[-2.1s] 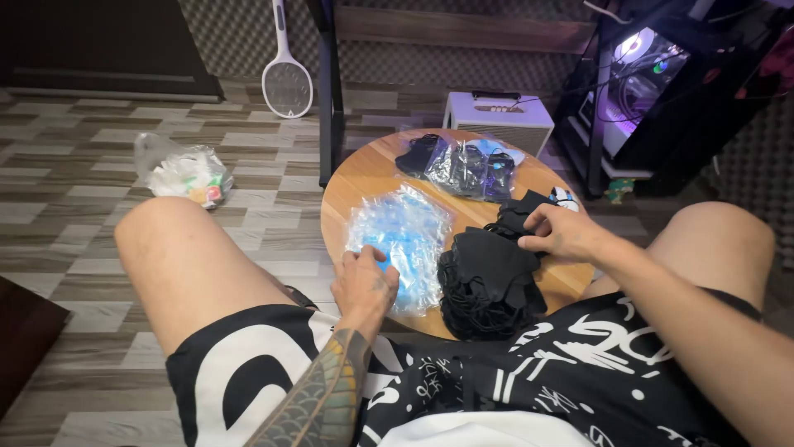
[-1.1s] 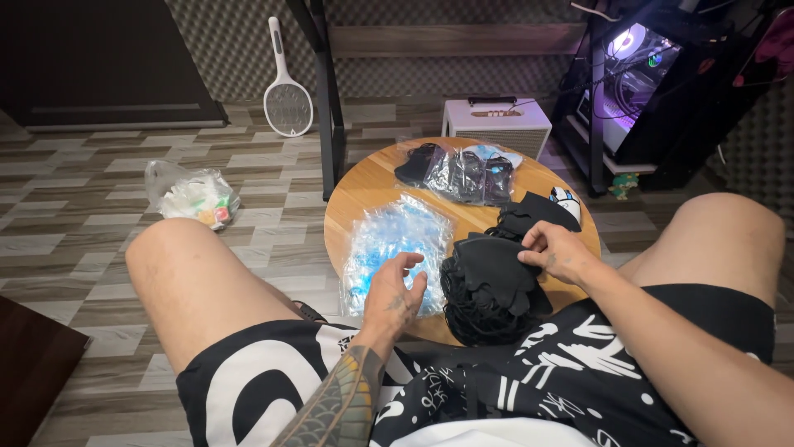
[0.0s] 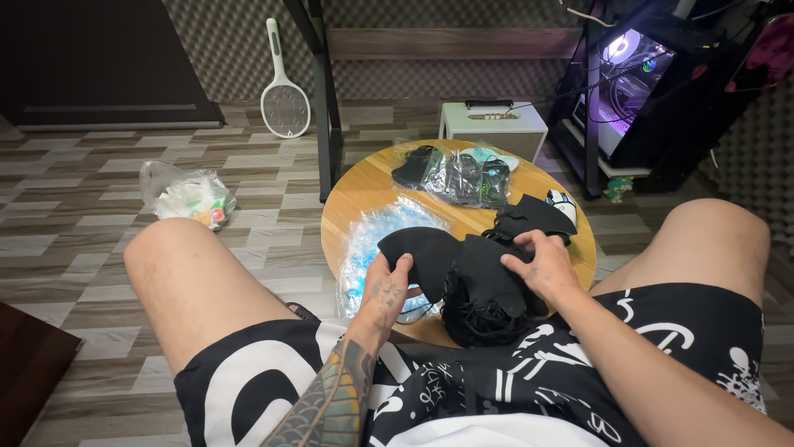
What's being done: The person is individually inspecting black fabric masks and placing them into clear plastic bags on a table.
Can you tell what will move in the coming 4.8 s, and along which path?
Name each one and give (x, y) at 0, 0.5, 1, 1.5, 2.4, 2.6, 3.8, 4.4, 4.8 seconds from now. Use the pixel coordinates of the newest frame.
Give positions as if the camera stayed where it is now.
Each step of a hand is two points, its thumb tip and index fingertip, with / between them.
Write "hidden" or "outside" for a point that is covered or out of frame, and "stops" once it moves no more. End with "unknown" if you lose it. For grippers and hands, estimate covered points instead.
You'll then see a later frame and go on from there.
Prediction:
black fabric mask bunch: (422, 255) (421, 257) (424, 258) (415, 252) (444, 258) (444, 259) (416, 253) (417, 254) (428, 257)
black fabric mask: (489, 267) (489, 267) (498, 261) (475, 260) (454, 261) (454, 261) hidden hidden hidden
black fabric mask: hidden hidden hidden hidden hidden hidden (490, 269) (513, 253) (456, 263)
left hand: (411, 250)/(407, 248) (410, 254)/(403, 248) (411, 251)/(409, 250) (411, 251)/(410, 249) (434, 251)/(444, 257) (434, 250)/(444, 258) (408, 247)/(407, 249) (407, 248)/(408, 250) (435, 251)/(442, 266)
right hand: (506, 262)/(518, 244) (508, 265)/(515, 251) (522, 246)/(524, 238) (491, 234)/(488, 227) (467, 236)/(468, 238) (467, 237)/(469, 239) (517, 265)/(521, 260) (537, 236)/(533, 233) (477, 245)/(479, 238)

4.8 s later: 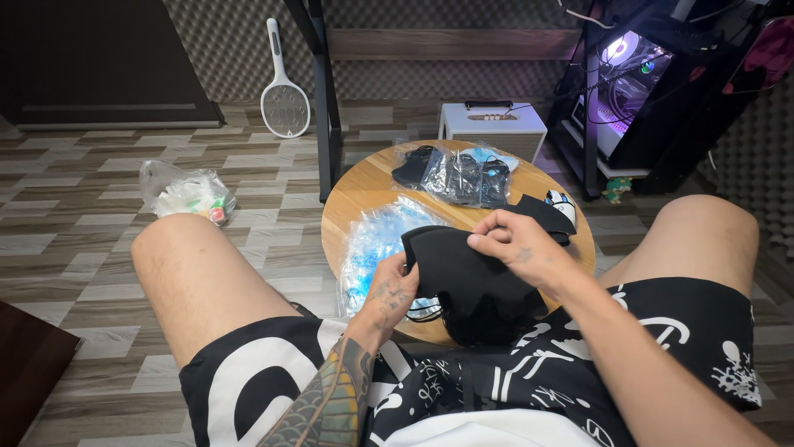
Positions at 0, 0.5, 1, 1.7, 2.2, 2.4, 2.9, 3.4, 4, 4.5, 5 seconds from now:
black fabric mask bunch: (428, 255) (445, 259) (450, 260) (454, 266) (433, 253) (418, 250) (418, 252) (423, 252) (418, 245) (449, 259) (456, 260)
black fabric mask: hidden hidden hidden hidden (495, 269) (495, 269) (486, 267) (507, 254) (466, 264) (458, 261) (459, 261)
left hand: (436, 248)/(443, 264) (443, 249)/(452, 270) (440, 250)/(446, 253) (405, 224)/(427, 222) (428, 252)/(430, 259) (412, 249)/(413, 249) (413, 252)/(416, 251) (413, 254)/(417, 252) (436, 251)/(441, 260) (455, 256)/(456, 275) (438, 239)/(453, 262)
right hand: (477, 242)/(479, 236) (464, 244)/(473, 244) (466, 231)/(462, 230) (470, 239)/(461, 236) (502, 224)/(500, 223) (519, 256)/(528, 246) (518, 265)/(525, 261) (532, 242)/(532, 241) (485, 245)/(483, 239) (477, 240)/(477, 226) (477, 243)/(477, 234)

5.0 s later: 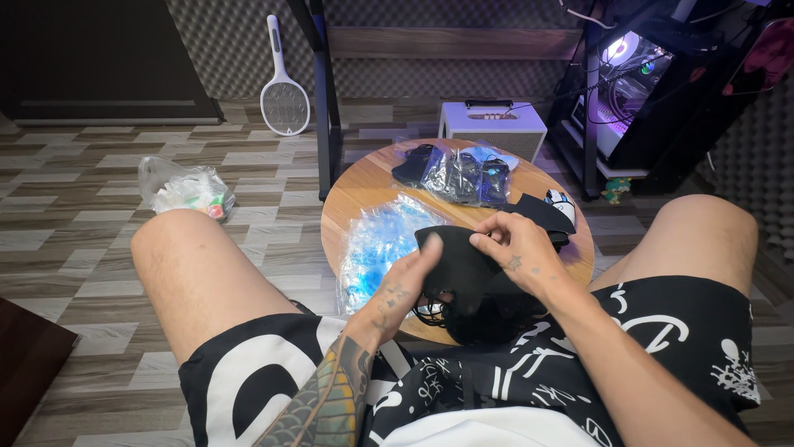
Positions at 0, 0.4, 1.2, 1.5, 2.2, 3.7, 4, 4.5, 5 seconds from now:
black fabric mask bunch: (457, 258) (460, 258) (464, 259) (440, 255) (418, 253) (442, 260) (453, 258) stops
black fabric mask: hidden hidden hidden hidden (489, 267) (458, 261) (459, 258) hidden hidden
left hand: (440, 237)/(454, 260) (442, 245)/(452, 257) (441, 229)/(450, 237) (434, 248)/(439, 260) (412, 248)/(413, 253) (450, 251)/(455, 267) (429, 230)/(454, 253) (447, 248)/(455, 263) (407, 223)/(422, 219)
right hand: (478, 241)/(478, 233) (476, 228)/(468, 235) (477, 229)/(463, 222) (491, 224)/(484, 221) (511, 268)/(522, 252) (467, 236)/(472, 235) (467, 235)/(474, 234) (471, 229)/(461, 222) (468, 236)/(455, 234)

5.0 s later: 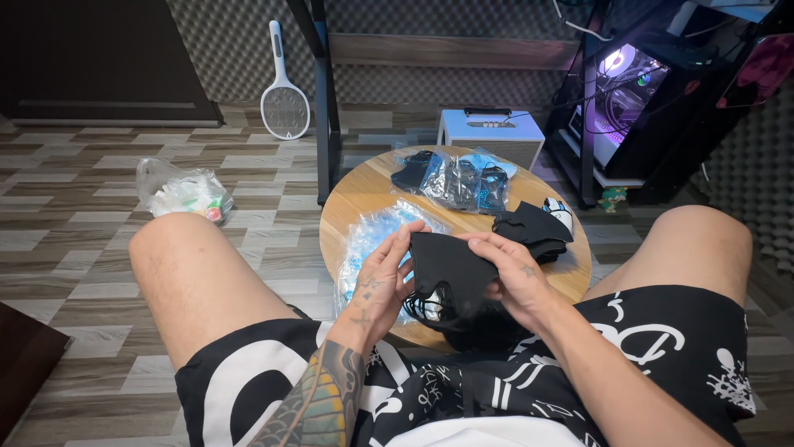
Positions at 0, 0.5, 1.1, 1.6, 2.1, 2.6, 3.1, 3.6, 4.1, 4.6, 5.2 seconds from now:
black fabric mask bunch: (452, 266) (451, 267) (416, 256) (417, 257) (417, 256) (414, 255) (444, 266) (447, 263) (451, 266) (444, 262) (427, 259)
black fabric mask: hidden hidden (486, 274) (486, 274) (502, 259) (451, 261) (451, 267) (452, 265) hidden hidden hidden
left hand: (408, 228)/(423, 224) (451, 261)/(455, 273) (409, 249)/(408, 256) (413, 251)/(412, 257) (413, 252)/(413, 257) (435, 248)/(437, 262) (460, 261)/(456, 277) (442, 247)/(450, 268) (448, 250)/(456, 270) (449, 258)/(443, 267) (424, 256)/(423, 255)
right hand: (469, 242)/(455, 239) (465, 238)/(455, 231) (503, 277)/(512, 256) (514, 269)/(522, 257) (532, 243)/(538, 238) (482, 245)/(486, 241) (474, 253)/(477, 237) (470, 240)/(471, 235) (480, 228)/(467, 232) (500, 224)/(488, 232) (509, 279)/(524, 259)

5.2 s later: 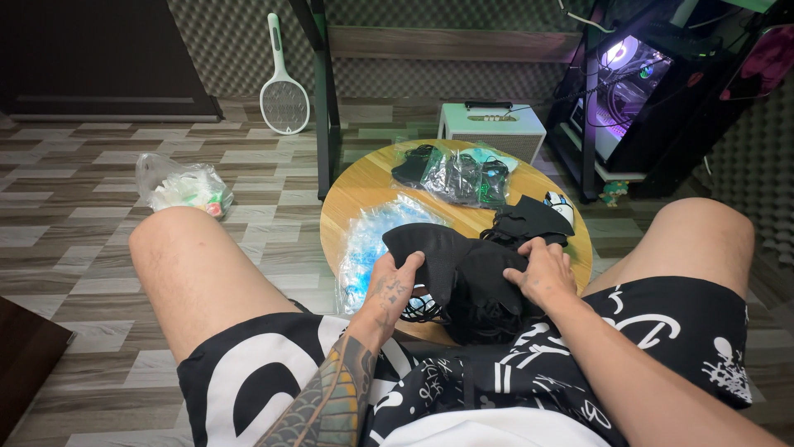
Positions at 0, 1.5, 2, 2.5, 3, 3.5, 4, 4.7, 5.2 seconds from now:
black fabric mask bunch: (427, 253) (441, 255) (447, 255) (460, 260) (457, 261) (461, 261) (453, 255) (430, 250) (429, 249)
black fabric mask: (491, 271) (452, 255) (452, 256) hidden hidden hidden hidden hidden hidden
left hand: (424, 249)/(423, 249) (451, 248)/(453, 263) (448, 241)/(452, 262) (416, 223)/(431, 218) (412, 223)/(426, 220) (450, 231)/(463, 249) (454, 252)/(454, 261) (426, 247)/(430, 253) (426, 247)/(430, 253)
right hand: (510, 273)/(524, 253) (476, 241)/(480, 228) (467, 229)/(467, 227) (480, 235)/(472, 238) (477, 235)/(464, 231) (480, 232)/(466, 226) (475, 221)/(463, 215) (502, 276)/(515, 254) (515, 260)/(522, 258)

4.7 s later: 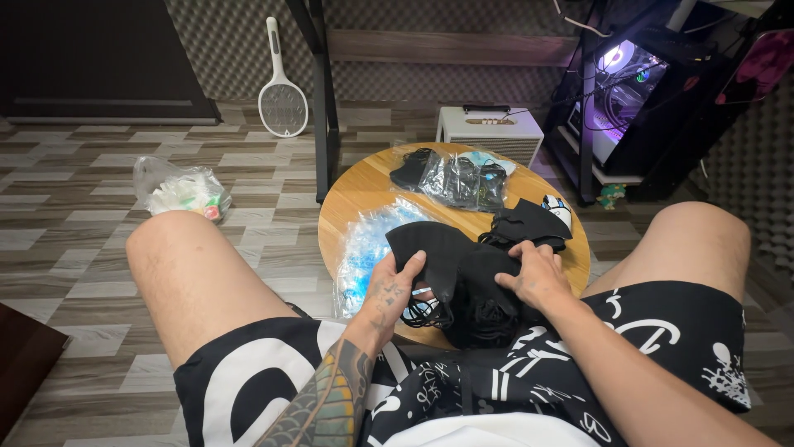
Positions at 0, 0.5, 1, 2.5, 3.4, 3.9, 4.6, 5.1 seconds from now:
black fabric mask bunch: (429, 252) (428, 252) (411, 246) (447, 255) (419, 249) (419, 249) (438, 256) (453, 254)
black fabric mask: (489, 273) (489, 273) (502, 243) (452, 257) hidden hidden hidden hidden
black fabric mask: hidden hidden hidden hidden (486, 270) (501, 261) (451, 255) (458, 253)
left hand: (426, 249)/(430, 255) (425, 249)/(429, 255) (405, 244)/(407, 250) (444, 245)/(449, 255) (415, 251)/(415, 254) (414, 252)/(415, 254) (448, 253)/(445, 257) (425, 206)/(449, 234)
right hand: (501, 279)/(514, 256) (514, 262)/(521, 260) (533, 228)/(530, 222) (467, 233)/(468, 228) (512, 269)/(523, 255) (529, 245)/(536, 240) (471, 238)/(478, 235) (473, 235)/(486, 232)

